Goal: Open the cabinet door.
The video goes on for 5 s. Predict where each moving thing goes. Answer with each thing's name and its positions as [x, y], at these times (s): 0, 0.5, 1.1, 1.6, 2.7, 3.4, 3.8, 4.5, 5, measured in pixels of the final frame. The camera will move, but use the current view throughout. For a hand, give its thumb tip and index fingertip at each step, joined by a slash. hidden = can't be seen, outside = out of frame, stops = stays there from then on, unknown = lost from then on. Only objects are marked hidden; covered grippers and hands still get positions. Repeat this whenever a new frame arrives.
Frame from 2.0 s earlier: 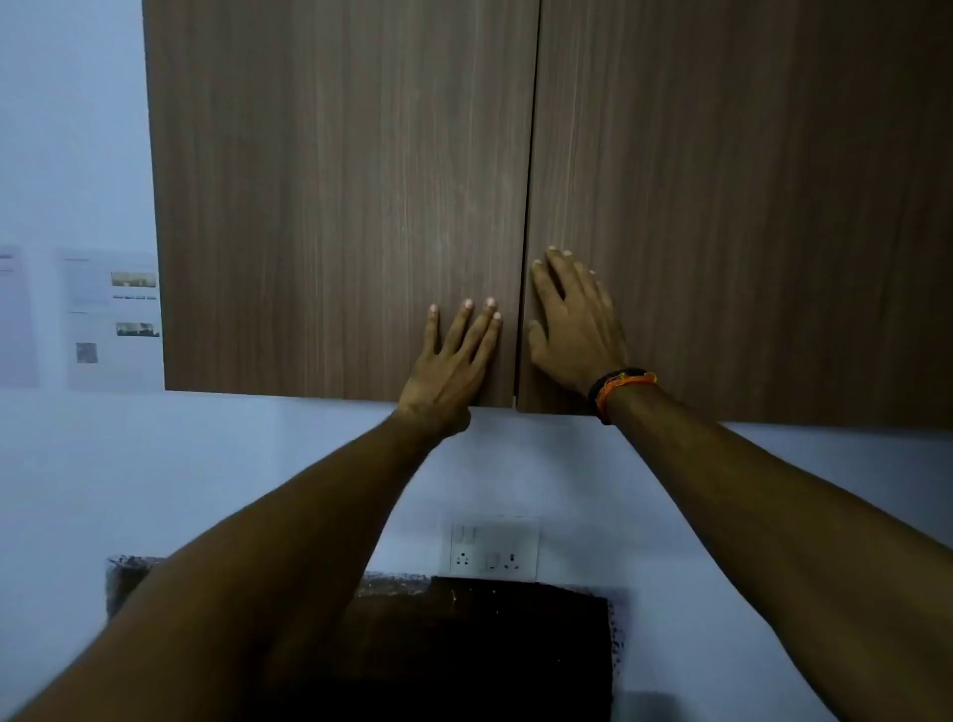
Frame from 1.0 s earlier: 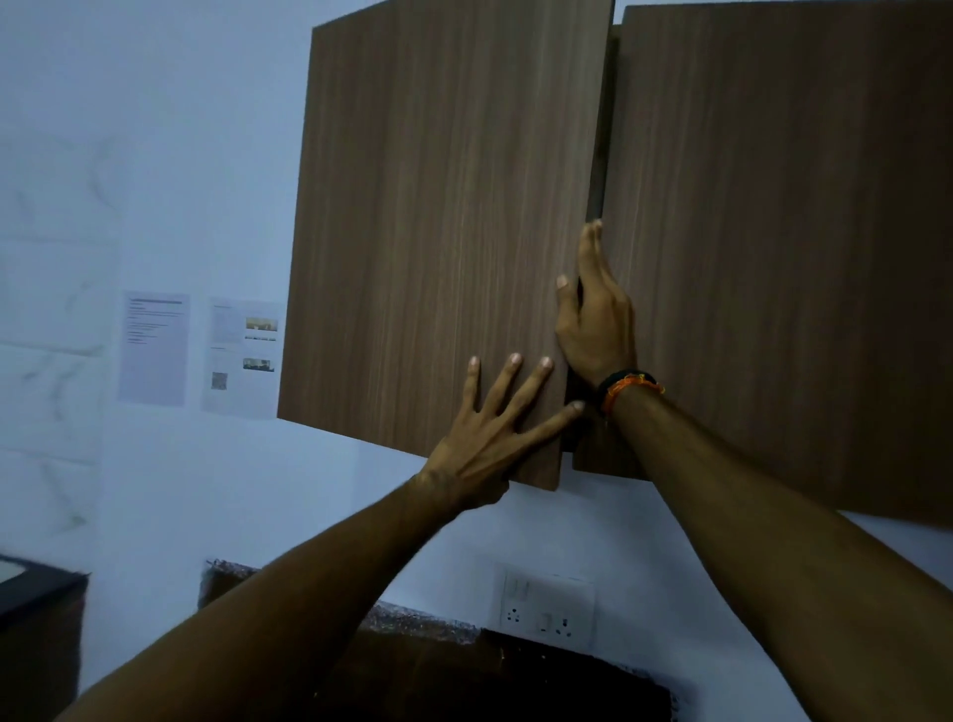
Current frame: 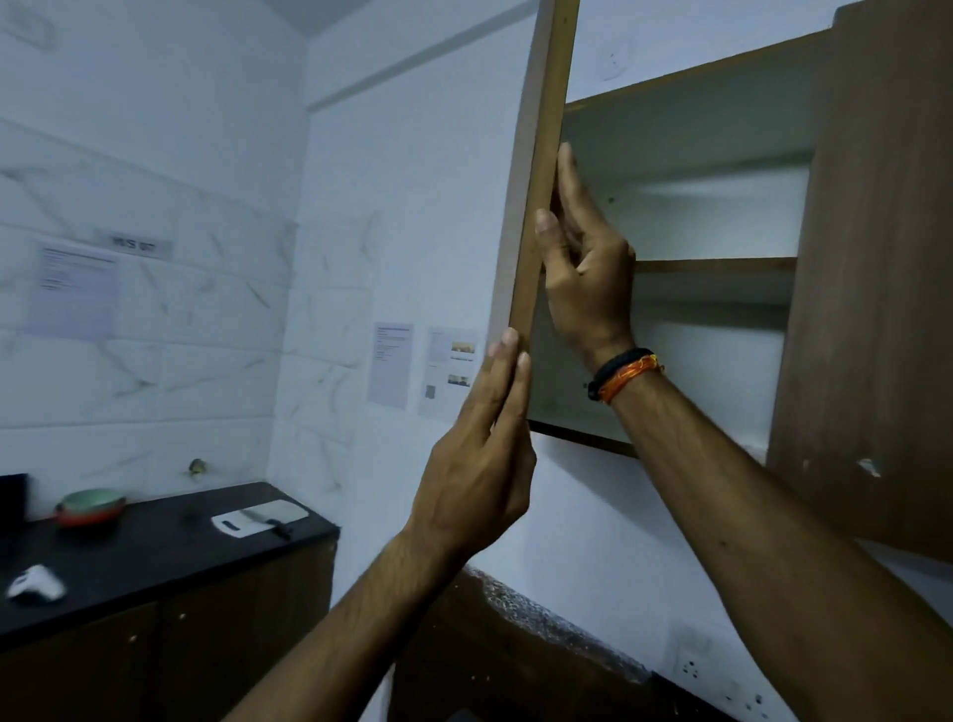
wooden cabinet door (left-hinged): [529, 208] [393, 230] [345, 240] [350, 241] [482, 321] [482, 321] [482, 321] hidden hidden
wooden cabinet door (right-hinged): [879, 283] [879, 283] [879, 283] [879, 283] [879, 283] [921, 280] [907, 280] outside outside
left hand: [512, 424]/[520, 353] [326, 397]/[324, 329] [236, 387]/[243, 330] [260, 385]/[238, 333] [649, 463]/[640, 405] [796, 453]/[776, 412] [829, 466]/[815, 436] outside unknown
right hand: [542, 215]/[569, 160] [342, 218]/[379, 161] [309, 298]/[315, 241] [329, 310]/[330, 254] [745, 366]/[735, 317] [822, 375]/[857, 309] [764, 323]/[875, 235] outside unknown

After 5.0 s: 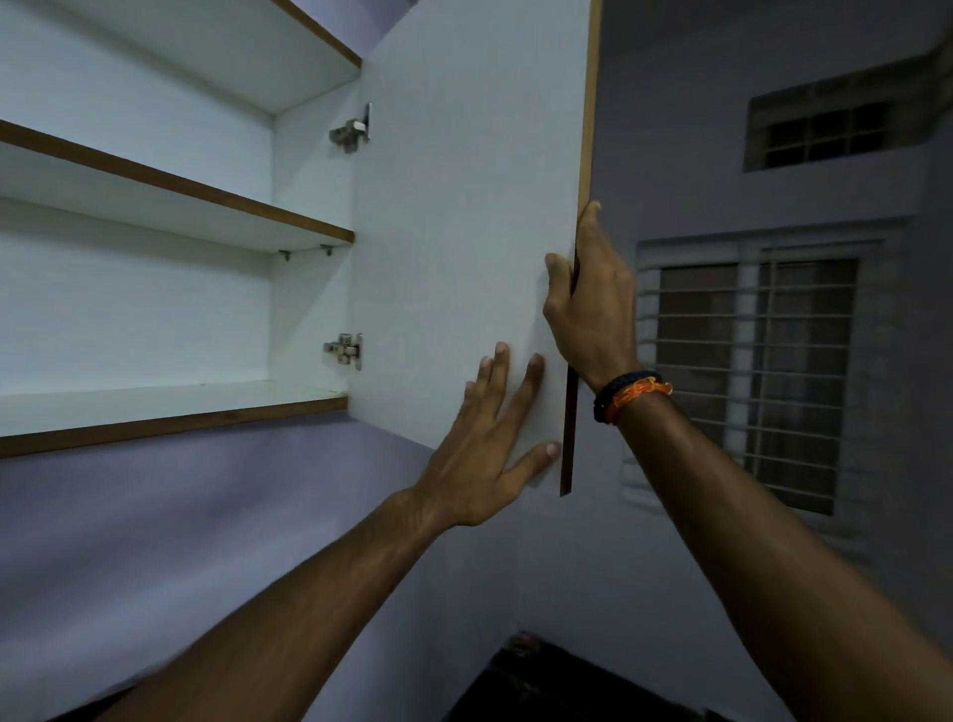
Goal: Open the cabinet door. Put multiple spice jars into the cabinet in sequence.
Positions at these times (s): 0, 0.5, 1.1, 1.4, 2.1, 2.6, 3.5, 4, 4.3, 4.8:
wooden cabinet door (right-hinged): [469, 223] [490, 243] [490, 259] [491, 280] [418, 407] hidden hidden hidden hidden hidden
left hand: [555, 438]/[529, 356] [568, 439]/[573, 379] [549, 437]/[557, 381] [516, 455]/[517, 401] outside/[139, 679] outside outside outside outside outside
right hand: [556, 253]/[593, 198] [611, 305]/[611, 249] [607, 307]/[619, 260] [574, 348]/[581, 295] [240, 675]/[233, 629] outside outside outside outside outside

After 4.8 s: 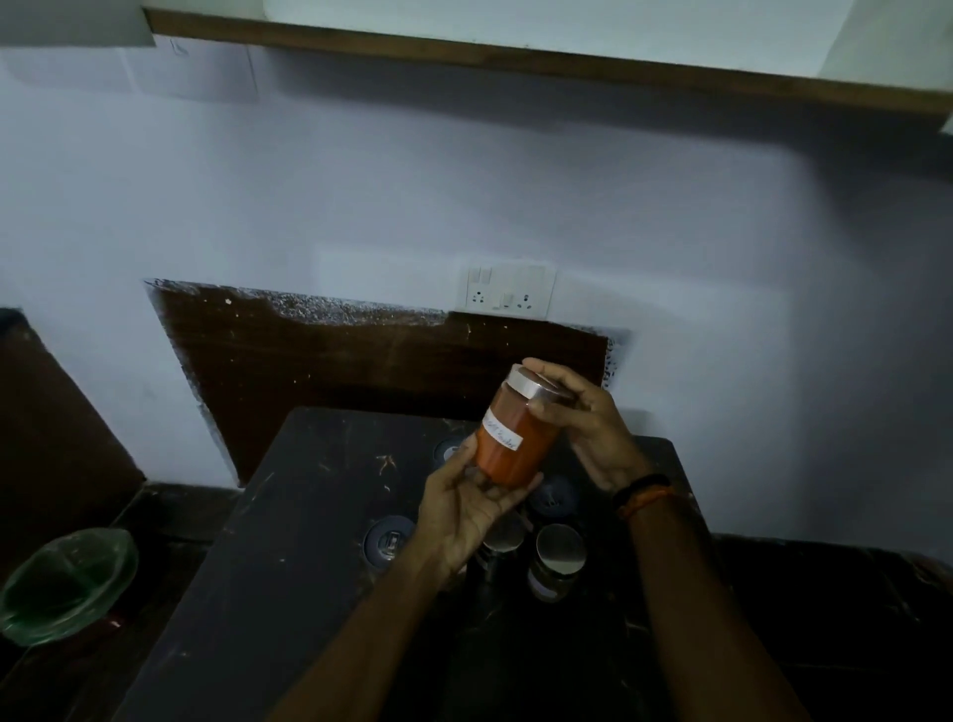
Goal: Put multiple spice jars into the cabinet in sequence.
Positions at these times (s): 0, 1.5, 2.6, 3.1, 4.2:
jar of red chilli powder: [520, 427] [492, 127] outside outside outside
left hand: [486, 441]/[500, 434] [464, 169]/[477, 167] [371, 36]/[377, 21] [367, 46]/[379, 20] [365, 46]/[375, 22]
right hand: [531, 406]/[528, 363] [495, 77]/[478, 93] outside outside outside

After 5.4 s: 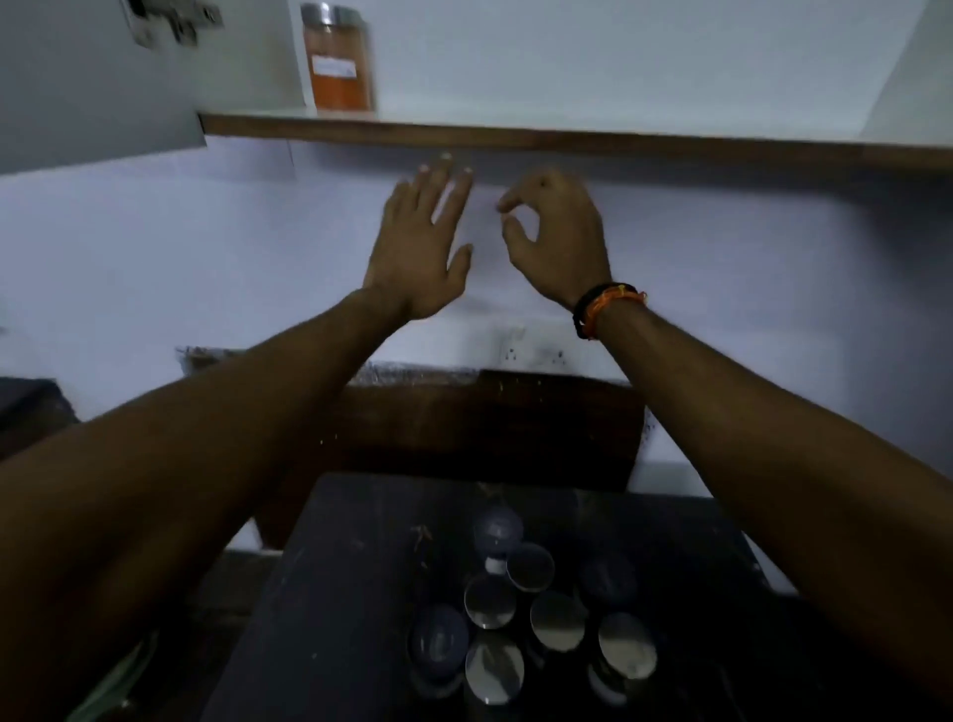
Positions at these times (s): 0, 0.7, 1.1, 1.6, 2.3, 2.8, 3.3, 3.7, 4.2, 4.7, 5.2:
jar of cinnamon: [494, 679] [494, 679] [487, 680] [487, 693] [548, 583] [554, 545] [560, 526] [567, 461] [597, 252] outside outside
left hand: [470, 249]/[460, 179] [510, 635]/[518, 595] [464, 654]/[467, 663] [441, 635]/[468, 624] [515, 578]/[544, 572] [527, 553]/[541, 533] [530, 534]/[543, 511] [537, 462]/[548, 438] [497, 246]/[528, 262] [454, 147]/[456, 122] [418, 121]/[430, 111]
right hand: [515, 221]/[507, 214] [528, 597]/[525, 603] [464, 699]/[501, 650] [468, 700]/[496, 650] [571, 560]/[561, 517] [565, 501]/[554, 477] [565, 481]/[555, 456] [569, 409]/[563, 383] [621, 183]/[597, 166] outside outside

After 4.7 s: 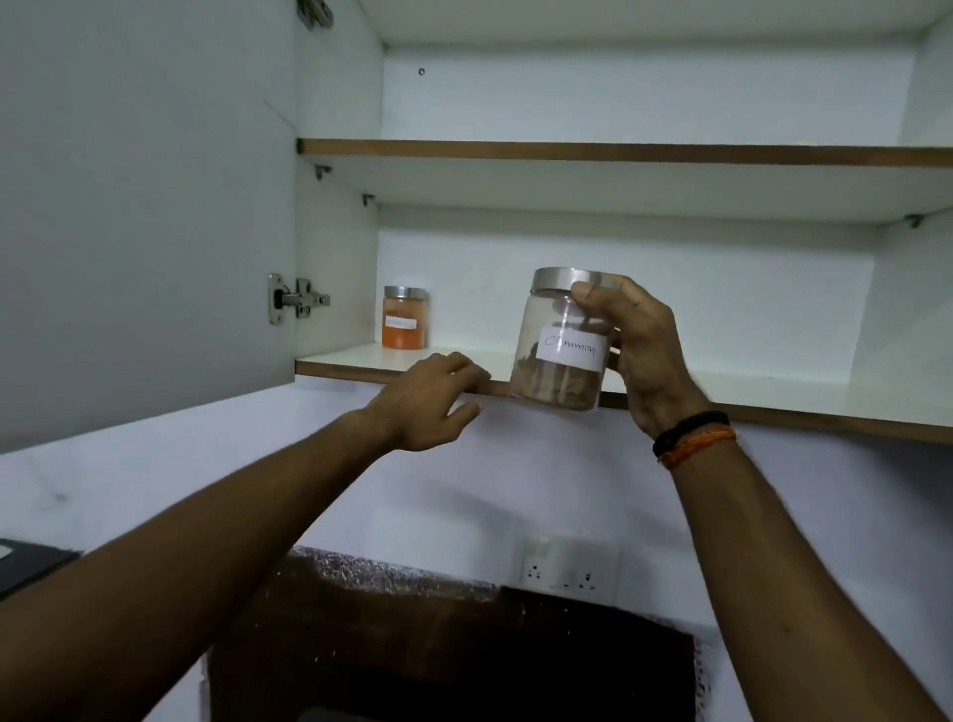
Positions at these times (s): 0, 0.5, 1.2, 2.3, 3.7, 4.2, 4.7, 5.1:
jar of cinnamon: [566, 339] [499, 303] [454, 324] stops
left hand: [480, 401]/[484, 380] [455, 374]/[467, 363] [453, 377]/[464, 365] [452, 376]/[460, 363] [505, 490]/[505, 436] outside outside outside
right hand: [577, 290]/[570, 285] [503, 268]/[511, 273] [447, 299]/[456, 294] [446, 302]/[456, 295] [556, 439]/[546, 433] outside outside outside

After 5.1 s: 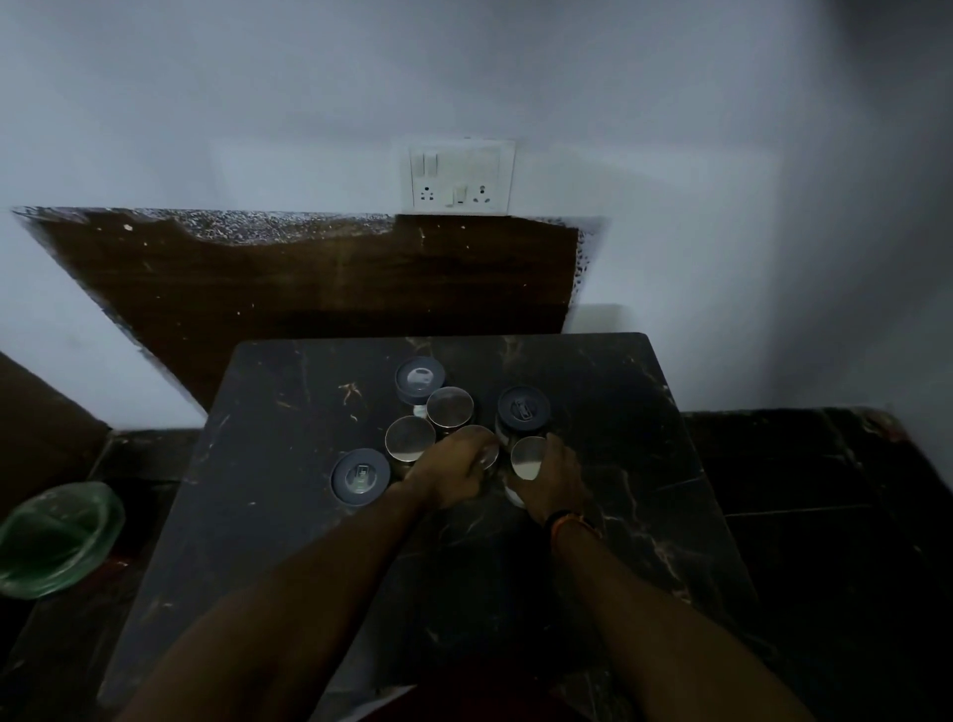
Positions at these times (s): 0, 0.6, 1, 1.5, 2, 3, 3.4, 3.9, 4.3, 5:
jar of green fennel seeds: [527, 467] [537, 459] [540, 394] [524, 376] [508, 341] outside outside outside outside outside
left hand: [483, 468]/[494, 444] [483, 433]/[499, 422] [499, 401]/[523, 401] [489, 396]/[525, 393] [472, 365]/[503, 356] outside outside outside outside outside
right hand: [506, 475]/[553, 435] [534, 444]/[572, 403] [540, 362]/[558, 344] [541, 322]/[529, 316] [519, 296]/[513, 276] outside outside outside outside outside

